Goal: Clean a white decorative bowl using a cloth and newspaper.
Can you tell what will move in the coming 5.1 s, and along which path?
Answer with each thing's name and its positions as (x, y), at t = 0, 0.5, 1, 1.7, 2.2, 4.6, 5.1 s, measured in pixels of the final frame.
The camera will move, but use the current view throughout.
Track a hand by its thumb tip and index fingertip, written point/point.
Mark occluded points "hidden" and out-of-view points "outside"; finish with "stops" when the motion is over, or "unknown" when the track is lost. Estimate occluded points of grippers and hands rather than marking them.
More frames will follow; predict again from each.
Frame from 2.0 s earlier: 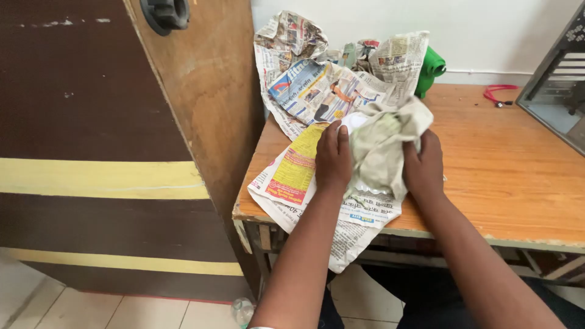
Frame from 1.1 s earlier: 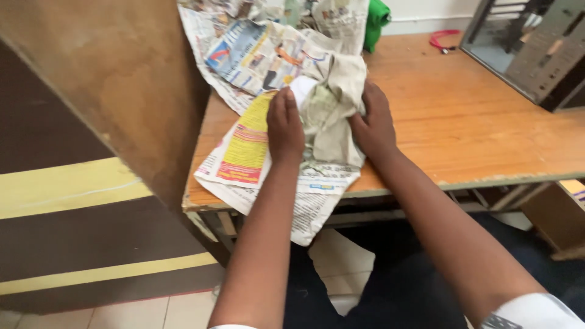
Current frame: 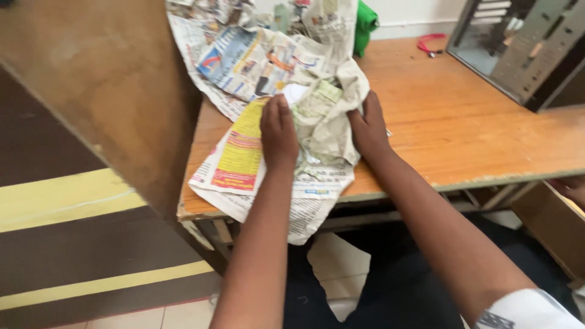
pale green checked cloth: (329, 114) (331, 116) (328, 116) (329, 110) (320, 127) (347, 122) (347, 121)
white bowl with yellow flowers: (314, 119) (316, 122) (316, 123) (316, 119) (324, 126) (318, 121) (318, 121)
left hand: (282, 101)/(284, 96) (284, 101)/(283, 97) (283, 102)/(283, 99) (280, 101)/(283, 98) (281, 102)/(281, 98) (339, 119)/(332, 94) (341, 118)/(333, 93)
right hand: (349, 105)/(353, 85) (349, 104)/(352, 88) (349, 104)/(351, 86) (344, 106)/(356, 81) (331, 127)/(331, 94) unknown

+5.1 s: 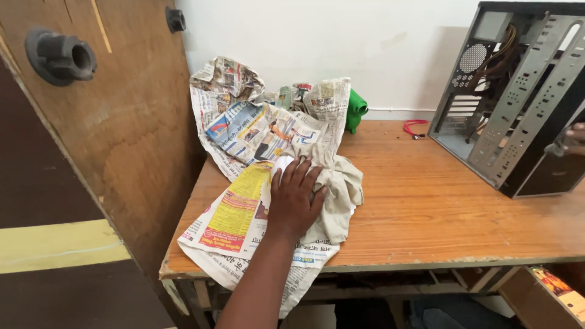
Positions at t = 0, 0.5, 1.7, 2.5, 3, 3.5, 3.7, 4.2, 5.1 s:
pale green checked cloth: (329, 194) (324, 192) (308, 187) (314, 195) (296, 187) (306, 188) (300, 189) (308, 192) (317, 194)
white bowl with yellow flowers: (306, 188) (306, 188) (328, 187) (325, 187) (324, 188) (321, 192) (322, 191) (322, 192) (319, 195)
left hand: (324, 191)/(318, 168) (323, 194)/(316, 170) (347, 216)/(339, 185) (362, 225)/(357, 190) (298, 171)/(286, 159) (326, 192)/(321, 172) (302, 173)/(291, 160) (325, 188)/(319, 171) (339, 201)/(337, 182)
right hand: (572, 159)/(560, 142) (484, 183)/(482, 170) (372, 157)/(342, 165) (377, 163)/(341, 166) (371, 162)/(347, 162) (363, 172)/(350, 168) (369, 167)/(347, 169) (368, 166)/(358, 183) (362, 169)/(358, 187)

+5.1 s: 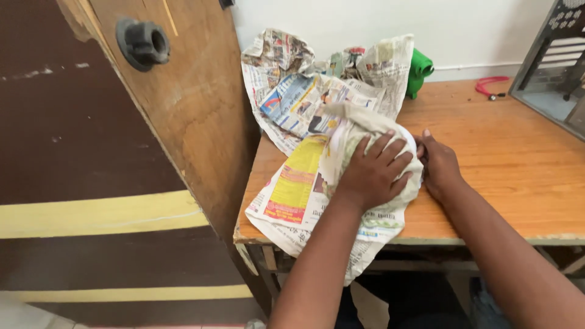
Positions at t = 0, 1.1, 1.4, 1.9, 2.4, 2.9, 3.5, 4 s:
pale green checked cloth: (377, 160) (368, 161) (358, 160) (365, 158) (366, 158) (376, 155) (365, 157) (387, 155)
left hand: (403, 168)/(401, 147) (390, 160)/(382, 140) (373, 151)/(362, 134) (393, 162)/(387, 143) (396, 163)/(392, 143) (404, 173)/(401, 150) (393, 166)/(390, 144) (412, 188)/(413, 170)
right hand: (429, 132)/(424, 153) (422, 133)/(415, 151) (419, 135)/(421, 158) (421, 136)/(423, 158) (421, 134)/(421, 155) (420, 134)/(420, 154) (419, 135)/(421, 157) (418, 137)/(412, 149)

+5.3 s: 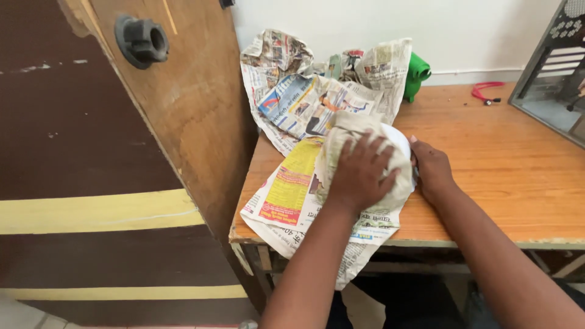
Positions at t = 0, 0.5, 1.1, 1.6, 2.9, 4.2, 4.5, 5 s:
pale green checked cloth: (366, 160) (357, 159) (354, 161) (364, 153) (373, 166) (372, 160) stops
left hand: (391, 166)/(384, 144) (367, 148)/(355, 132) (354, 145)/(341, 132) (377, 152)/(369, 133) (337, 142)/(339, 132) (311, 156)/(286, 147) stops
right hand: (415, 138)/(415, 159) (415, 139)/(416, 161) (414, 139)/(415, 161) (418, 137)/(416, 156) (377, 167)/(377, 140) (389, 162)/(389, 141) (389, 160)/(389, 140) (382, 168)/(383, 142)

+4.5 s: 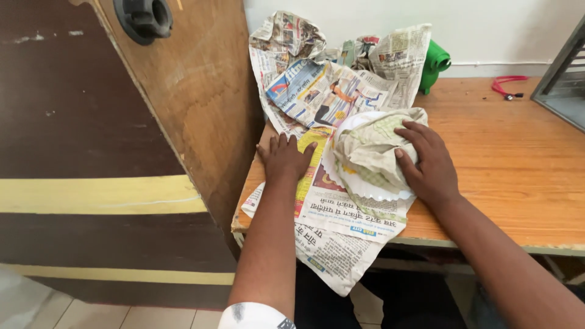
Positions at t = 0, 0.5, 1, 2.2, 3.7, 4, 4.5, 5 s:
right hand: (398, 151)/(399, 130) (390, 159)/(392, 132) (392, 154)/(396, 129) (399, 149)/(400, 129) (381, 157)/(379, 134) (375, 165)/(371, 140) (392, 150)/(395, 125) (382, 161)/(381, 134)

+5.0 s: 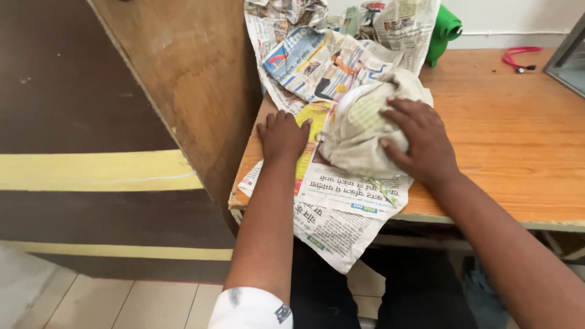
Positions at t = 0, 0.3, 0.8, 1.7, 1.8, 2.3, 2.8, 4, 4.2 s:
pale green checked cloth: (373, 126) (376, 128) (378, 120) (374, 124) (369, 129) (366, 130) (369, 129) (384, 118) (369, 134)
left hand: (309, 121)/(289, 120) (309, 122)/(288, 121) (325, 111)/(315, 93) (339, 110)/(338, 93) (341, 112)/(340, 94) (334, 112)/(338, 94) (334, 112)/(337, 99) (340, 115)/(336, 97) (337, 120)/(334, 104)
right hand: (384, 141)/(385, 112) (392, 133)/(395, 105) (400, 125)/(405, 98) (394, 125)/(399, 100) (382, 137)/(386, 106) (383, 139)/(386, 106) (387, 136)/(391, 105) (408, 119)/(414, 96) (378, 149)/(380, 115)

